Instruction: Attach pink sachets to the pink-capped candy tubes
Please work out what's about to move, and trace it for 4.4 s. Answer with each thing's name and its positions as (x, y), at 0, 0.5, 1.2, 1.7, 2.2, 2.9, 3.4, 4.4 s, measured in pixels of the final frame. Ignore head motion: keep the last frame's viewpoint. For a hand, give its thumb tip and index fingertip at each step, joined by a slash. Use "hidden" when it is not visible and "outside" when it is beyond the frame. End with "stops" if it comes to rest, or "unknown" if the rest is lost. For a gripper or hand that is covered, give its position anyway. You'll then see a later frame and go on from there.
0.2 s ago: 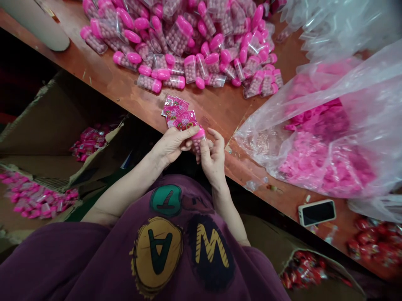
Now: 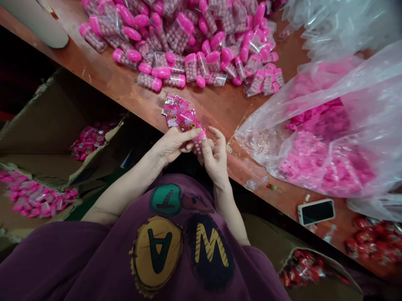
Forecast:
pink sachet: (189, 122) (189, 122) (175, 126) hidden hidden hidden hidden hidden
pink-capped candy tube: (199, 143) (198, 141) (180, 139) hidden hidden hidden hidden hidden
pink sachet: hidden hidden (189, 118) (183, 137) (191, 137) (197, 133) (195, 131) (188, 136)
pink-capped candy tube: hidden hidden hidden hidden hidden hidden (209, 97) (216, 123)
left hand: (207, 128)/(196, 137) (206, 126)/(195, 138) (184, 134)/(177, 148) (177, 141)/(177, 148) (196, 142)/(192, 150) (202, 135)/(195, 146) (200, 133)/(195, 143) (191, 137)/(185, 147)
right hand: (203, 140)/(207, 129) (199, 144)/(202, 132) (181, 145)/(184, 131) (183, 151)/(185, 136) (228, 114)/(223, 108) (229, 96)/(228, 87) (209, 90)/(212, 80) (199, 135)/(197, 141)

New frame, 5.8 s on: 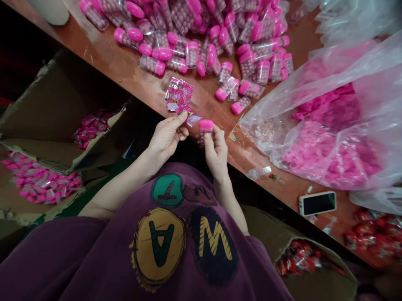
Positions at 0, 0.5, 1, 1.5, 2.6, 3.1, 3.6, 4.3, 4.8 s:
pink sachet: (188, 115) (190, 117) (194, 115) (194, 118) (156, 118) hidden hidden hidden hidden
pink-capped candy tube: (205, 132) (206, 133) (201, 136) (199, 137) (164, 127) hidden hidden hidden hidden
pink sachet: hidden hidden hidden hidden hidden hidden (177, 109) (173, 120) (183, 114)
pink-capped candy tube: (226, 89) (226, 89) (226, 89) (226, 89) (226, 89) (228, 89) (217, 103) (215, 105) (216, 111)
left hand: (190, 110)/(185, 120) (195, 113)/(190, 124) (200, 114)/(192, 129) (204, 121)/(198, 136) (163, 122)/(165, 133) (180, 121)/(181, 122) (180, 126)/(183, 124) (178, 123)/(172, 130) (188, 118)/(182, 125)
right hand: (206, 134)/(205, 123) (207, 134)/(205, 125) (203, 136)/(206, 125) (199, 139)/(207, 122) (179, 129)/(177, 122) (218, 90)/(229, 84) (188, 115)/(186, 106) (221, 108)/(211, 99) (204, 112)/(207, 109)

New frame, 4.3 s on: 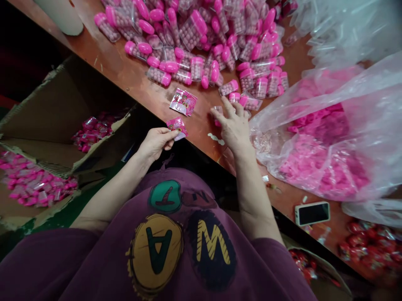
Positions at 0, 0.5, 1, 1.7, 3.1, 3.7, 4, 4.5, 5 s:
pink sachet: (177, 128) (187, 123) (195, 130) (190, 130) (194, 130) (193, 129) (191, 125) (195, 132) hidden
pink-capped candy tube: (217, 115) (219, 123) (218, 134) (217, 137) (203, 146) (201, 147) (199, 143) (198, 145) hidden
left hand: (181, 132)/(175, 138) (192, 127)/(186, 134) (200, 134)/(193, 140) (194, 123)/(186, 135) (197, 123)/(189, 138) (205, 135)/(197, 146) (203, 130)/(194, 143) (204, 144)/(195, 152) (121, 119)/(132, 122)
right hand: (223, 118)/(213, 110) (207, 122)/(210, 119) (203, 132)/(207, 129) (214, 129)/(211, 136) (201, 143)/(199, 147) (194, 148)/(197, 144) (202, 147)/(203, 135) (199, 142)/(198, 129) (184, 111)/(187, 101)

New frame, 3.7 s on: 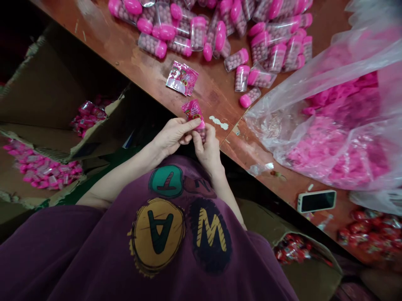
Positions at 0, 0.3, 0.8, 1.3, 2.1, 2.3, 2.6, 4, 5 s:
pink sachet: hidden hidden hidden (184, 74) (195, 95) (198, 96) (203, 96) (204, 105) (204, 100)
pink-capped candy tube: (250, 97) (250, 97) (250, 97) (250, 97) (250, 97) (250, 97) (250, 97) (230, 107) (214, 122)
left hand: (205, 117)/(197, 129) (203, 111)/(192, 126) (204, 126)/(194, 137) (113, 101)/(126, 104) (197, 95)/(187, 105) (196, 97)/(187, 107) (192, 95)/(182, 107) (204, 104)/(194, 115) (200, 93)/(195, 107)
right hand: (192, 132)/(197, 127) (201, 130)/(204, 118) (198, 124)/(198, 111) (182, 89)/(186, 77) (203, 100)/(205, 91) (203, 94)/(207, 88) (201, 97)/(203, 90) (226, 106)/(229, 104) (210, 124)/(216, 118)

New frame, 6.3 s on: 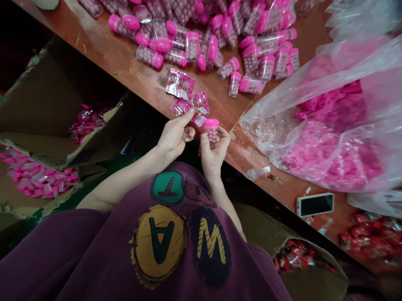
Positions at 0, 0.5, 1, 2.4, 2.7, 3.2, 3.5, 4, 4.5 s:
pink sachet: (199, 111) (200, 106) (199, 111) (230, 117) (234, 118) stops
pink-capped candy tube: (211, 130) (203, 131) (205, 132) (229, 126) hidden hidden hidden hidden hidden
pink sachet: (180, 108) (180, 108) (180, 108) (180, 108) (184, 111) (180, 115) (172, 121) (190, 113) (198, 120)
pink-capped candy tube: (234, 84) (234, 84) (234, 84) (234, 84) (234, 84) (230, 87) (221, 110) (221, 119) (219, 121)
left hand: (198, 105)/(191, 121) (206, 110)/(195, 127) (208, 112)/(197, 132) (199, 128)/(198, 134) (172, 125)/(179, 112) (185, 119)/(179, 131) (180, 125)/(178, 133) (200, 114)/(194, 125) (207, 123)/(198, 130)
right hand: (202, 133)/(216, 126) (196, 135)/(207, 127) (208, 138)/(209, 121) (228, 128)/(238, 114) (248, 83)/(241, 79) (229, 92)/(231, 79) (220, 108)/(225, 102) (217, 116)/(218, 120) (209, 118)/(219, 118)

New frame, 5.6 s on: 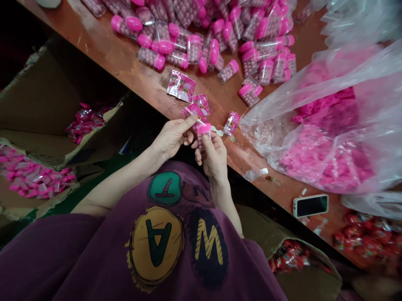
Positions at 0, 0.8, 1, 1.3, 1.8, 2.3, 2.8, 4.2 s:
pink sachet: (194, 115) (201, 122) (205, 124) (228, 116) (206, 94) (223, 121) stops
pink-capped candy tube: (203, 135) (204, 138) (207, 136) (225, 124) (208, 103) (222, 130) stops
pink sachet: (201, 104) (201, 104) (201, 104) (201, 104) (201, 104) (197, 103) (189, 109) (190, 116)
pink-capped candy tube: (249, 95) (249, 95) (249, 95) (249, 95) (249, 95) (248, 91) (241, 99) (199, 134)
left hand: (202, 113)/(193, 131) (210, 129)/(202, 141) (215, 135)/(210, 146) (195, 116)/(194, 128) (195, 126)/(193, 120) (199, 107)/(189, 119) (196, 109)/(187, 119) (196, 112)/(188, 130)
right hand: (205, 133)/(203, 135) (207, 138)/(211, 126) (213, 136)/(217, 125) (217, 121)/(220, 112) (211, 95)/(210, 100) (227, 96)/(222, 97) (244, 89)/(236, 93) (202, 129)/(203, 122)

